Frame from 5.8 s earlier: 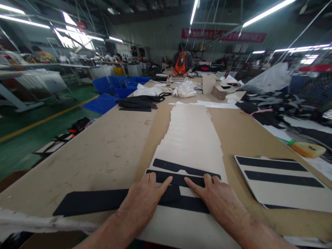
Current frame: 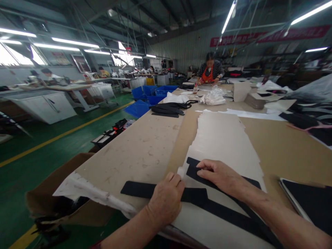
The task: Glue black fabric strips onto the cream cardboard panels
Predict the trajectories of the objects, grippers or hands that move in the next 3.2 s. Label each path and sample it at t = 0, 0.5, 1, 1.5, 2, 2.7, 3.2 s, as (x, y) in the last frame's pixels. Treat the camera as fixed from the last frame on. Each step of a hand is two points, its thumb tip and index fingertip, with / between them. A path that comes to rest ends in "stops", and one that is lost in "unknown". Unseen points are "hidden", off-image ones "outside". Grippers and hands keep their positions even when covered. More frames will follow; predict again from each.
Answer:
black fabric strip: (240, 204) (219, 192) (224, 197) (218, 186) (217, 188) (214, 184) (215, 185)
left hand: (179, 196)/(185, 189) (178, 200)/(183, 193) (180, 200)/(184, 177) (174, 196)/(183, 177) (172, 194)/(183, 176) stops
right hand: (198, 172)/(197, 174) (188, 174)/(185, 174) (193, 177)/(188, 172) (258, 199)/(254, 196) (263, 204)/(261, 200) (260, 196)/(259, 194) (259, 198)/(255, 199)

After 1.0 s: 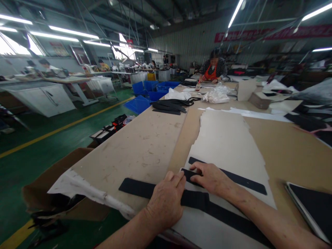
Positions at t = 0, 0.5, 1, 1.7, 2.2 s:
black fabric strip: (228, 201) (222, 189) (220, 190) (218, 187) (218, 187)
left hand: (181, 202)/(186, 177) (174, 198)/(185, 177) (173, 195)/(184, 176) stops
right hand: (195, 178)/(190, 172) (265, 205)/(259, 201) (269, 210)/(266, 205) (266, 201)/(265, 198) (265, 203)/(260, 203)

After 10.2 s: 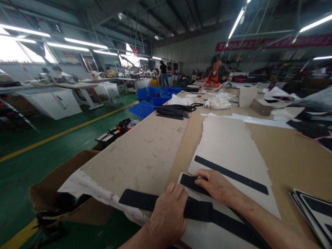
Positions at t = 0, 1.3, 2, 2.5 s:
black fabric strip: (231, 210) (220, 196) (217, 193) (216, 192)
left hand: (181, 214)/(188, 201) (176, 205)/(186, 185) (177, 205)/(186, 185) (179, 201)/(190, 181)
right hand: (196, 181)/(192, 183) (270, 220)/(265, 215) (264, 208)/(262, 205) (272, 219)/(252, 208)

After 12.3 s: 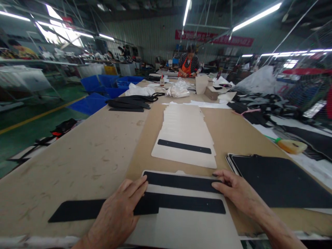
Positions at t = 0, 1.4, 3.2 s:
bunch of black fabric strips: (104, 208) (111, 199) (129, 177)
black fabric strip: (183, 183) (176, 181) (263, 166)
cream panel with black backing: (187, 211) (187, 211) (282, 189)
left hand: (130, 208)/(148, 184) (143, 192)/(162, 177) (137, 175)/(147, 164)
right hand: (214, 182)/(211, 176) (212, 191)/(189, 178) (269, 157)/(266, 147)

